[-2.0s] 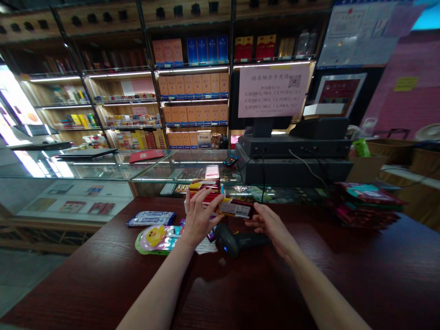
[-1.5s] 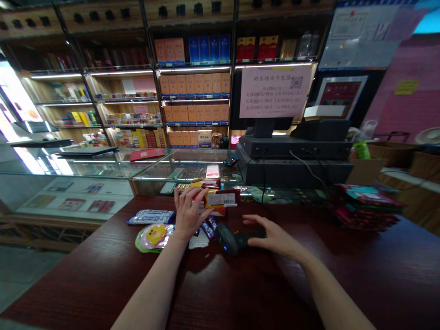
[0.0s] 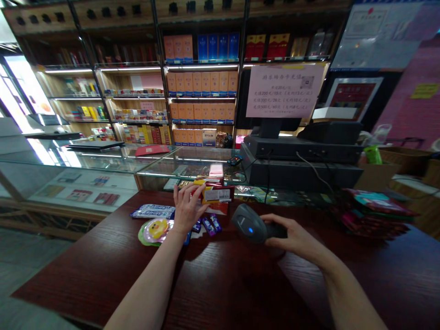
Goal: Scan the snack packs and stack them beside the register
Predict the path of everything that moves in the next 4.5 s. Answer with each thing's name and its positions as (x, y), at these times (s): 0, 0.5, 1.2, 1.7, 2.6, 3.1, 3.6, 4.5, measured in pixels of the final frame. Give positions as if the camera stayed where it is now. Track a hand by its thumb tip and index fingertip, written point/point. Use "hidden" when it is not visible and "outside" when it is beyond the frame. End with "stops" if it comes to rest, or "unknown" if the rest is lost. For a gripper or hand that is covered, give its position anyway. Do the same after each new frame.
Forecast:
black barcode scanner: (256, 226) (256, 226) (235, 243) (241, 243) stops
maroon and yellow snack pack: (215, 194) (215, 195) (217, 194) (230, 200) (236, 202) (272, 194) (333, 230) (349, 248)
left hand: (206, 202)/(204, 186) (207, 202)/(204, 186) (209, 202)/(205, 186) (218, 207)/(217, 190) (221, 205)/(226, 187) (259, 214)/(257, 188) (312, 258)/(310, 221) (336, 278)/(330, 244)
right hand: (266, 242)/(257, 224) (266, 241)/(258, 223) (247, 258)/(236, 234) (255, 215)/(253, 200) (252, 215)/(253, 199) (290, 209)/(289, 196) (347, 243)/(345, 228) (372, 263)/(368, 249)

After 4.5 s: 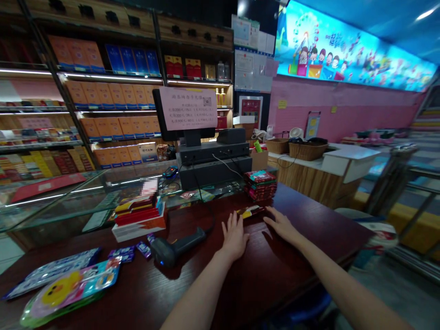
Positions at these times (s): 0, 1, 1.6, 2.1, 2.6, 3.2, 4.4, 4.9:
maroon and yellow snack pack: hidden hidden hidden hidden (136, 204) (132, 203) (139, 201) (164, 202)
left hand: (246, 238)/(242, 216) (248, 237)/(246, 220) (221, 224)/(228, 212) (168, 217)/(176, 208) (123, 215)/(130, 203) (118, 211)/(116, 197) (121, 211)/(122, 194) (150, 207)/(148, 201)
right hand: (264, 217)/(264, 209) (266, 218)/(268, 214) (252, 212)/(250, 206) (213, 210)/(211, 202) (176, 209)/(173, 200) (152, 207)/(152, 190) (155, 203)/(162, 183) (181, 202)/(185, 197)

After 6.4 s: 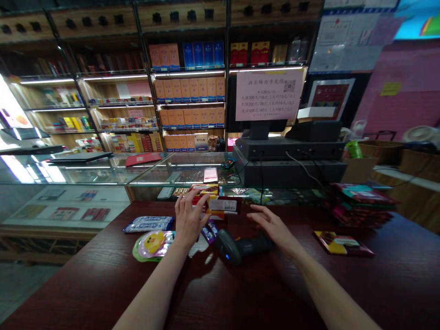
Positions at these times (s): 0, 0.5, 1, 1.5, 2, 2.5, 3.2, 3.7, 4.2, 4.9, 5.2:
black barcode scanner: (240, 247) (238, 248) (236, 248) (251, 233) (252, 235) (250, 238) (240, 254) (245, 252) stops
maroon and yellow snack pack: (221, 205) (216, 202) (214, 204) (212, 202) (211, 202) (211, 202) (213, 202) (227, 210) (236, 215) (239, 208) (238, 211)
left hand: (207, 211)/(208, 195) (200, 209)/(202, 193) (200, 212)/(200, 194) (199, 211)/(198, 194) (198, 210)/(197, 194) (199, 211)/(198, 194) (200, 211)/(199, 194) (211, 214)/(213, 199) (217, 215)/(222, 202) (219, 215)/(220, 198) (223, 213)/(221, 194)
right hand: (251, 214)/(250, 208) (251, 262)/(242, 226) (247, 256)/(238, 235) (260, 244)/(251, 225) (262, 247)/(253, 229) (261, 252)/(251, 232) (253, 266)/(242, 240) (254, 211)/(249, 211) (256, 209)/(252, 213) (257, 210)/(259, 205) (257, 222)/(262, 203)

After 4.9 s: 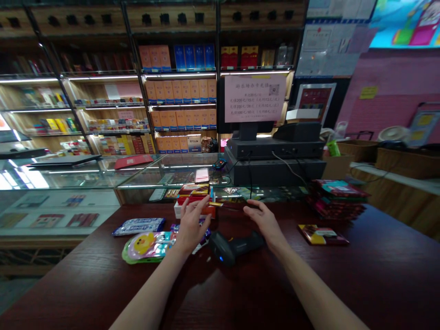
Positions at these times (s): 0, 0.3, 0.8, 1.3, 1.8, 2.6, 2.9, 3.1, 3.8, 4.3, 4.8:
maroon and yellow snack pack: (227, 206) (226, 209) (257, 214) (308, 222) (324, 227) (325, 233) stops
left hand: (209, 214)/(209, 197) (212, 212)/(210, 194) (237, 219)/(240, 204) (285, 226)/(289, 211) (305, 232)/(306, 219) (310, 242)/(309, 224) (310, 243)/(308, 224) (310, 243)/(307, 224) (287, 225)/(291, 213) (232, 208)/(237, 198) (192, 200)/(194, 189)
right hand: (244, 207)/(247, 202) (243, 218)/(249, 200) (277, 230)/(274, 206) (325, 237)/(317, 205) (345, 241)/(330, 207) (350, 243)/(324, 210) (350, 243)/(324, 210) (351, 243)/(323, 211) (318, 228)/(301, 207) (272, 219)/(259, 201) (234, 212)/(224, 196)

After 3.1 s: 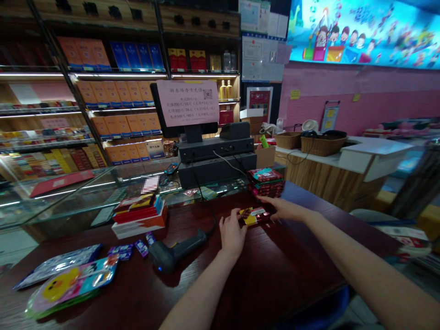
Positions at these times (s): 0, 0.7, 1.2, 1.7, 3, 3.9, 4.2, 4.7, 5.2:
maroon and yellow snack pack: hidden hidden hidden (133, 204) (130, 204) (142, 212) (155, 212) stops
left hand: (244, 228)/(241, 211) (221, 218)/(224, 206) (170, 214)/(174, 203) (125, 217)/(127, 204) (123, 211)/(116, 195) (129, 222)/(125, 204) (142, 222)/(138, 208) (145, 223)/(137, 208) (142, 226)/(138, 208)
right hand: (274, 218)/(257, 196) (249, 213)/(237, 198) (210, 215)/(200, 201) (175, 217)/(165, 203) (148, 209)/(144, 188) (161, 218)/(165, 191) (169, 217)/(176, 194) (174, 212)/(180, 200) (174, 212)/(177, 206)

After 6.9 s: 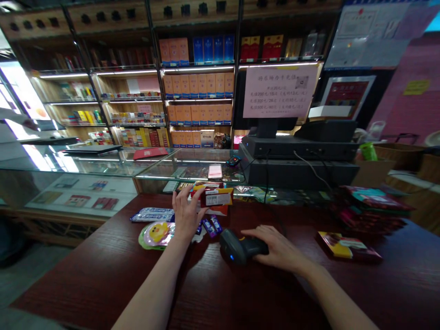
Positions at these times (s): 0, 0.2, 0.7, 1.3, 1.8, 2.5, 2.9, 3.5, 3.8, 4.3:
black barcode scanner: (241, 247) (241, 238) (244, 233) (245, 234) (239, 250) stops
maroon and yellow snack pack: (217, 196) (217, 197) (217, 198) (217, 198) (217, 197) (231, 203) (237, 209) stops
left hand: (205, 207)/(202, 189) (206, 207)/(202, 189) (205, 206)/(203, 189) (205, 206)/(203, 189) (205, 207)/(202, 190) (215, 209)/(215, 194) (219, 211)/(222, 197) (221, 211)/(226, 199) (220, 210)/(225, 196) (222, 209)/(221, 195)
right hand: (257, 255)/(242, 235) (253, 248)/(243, 228) (253, 246)/(244, 226) (255, 247)/(246, 227) (254, 262)/(240, 239) (261, 208)/(253, 205) (259, 204)/(251, 207) (257, 206)/(253, 205) (258, 206)/(257, 205) (254, 215)/(258, 202)

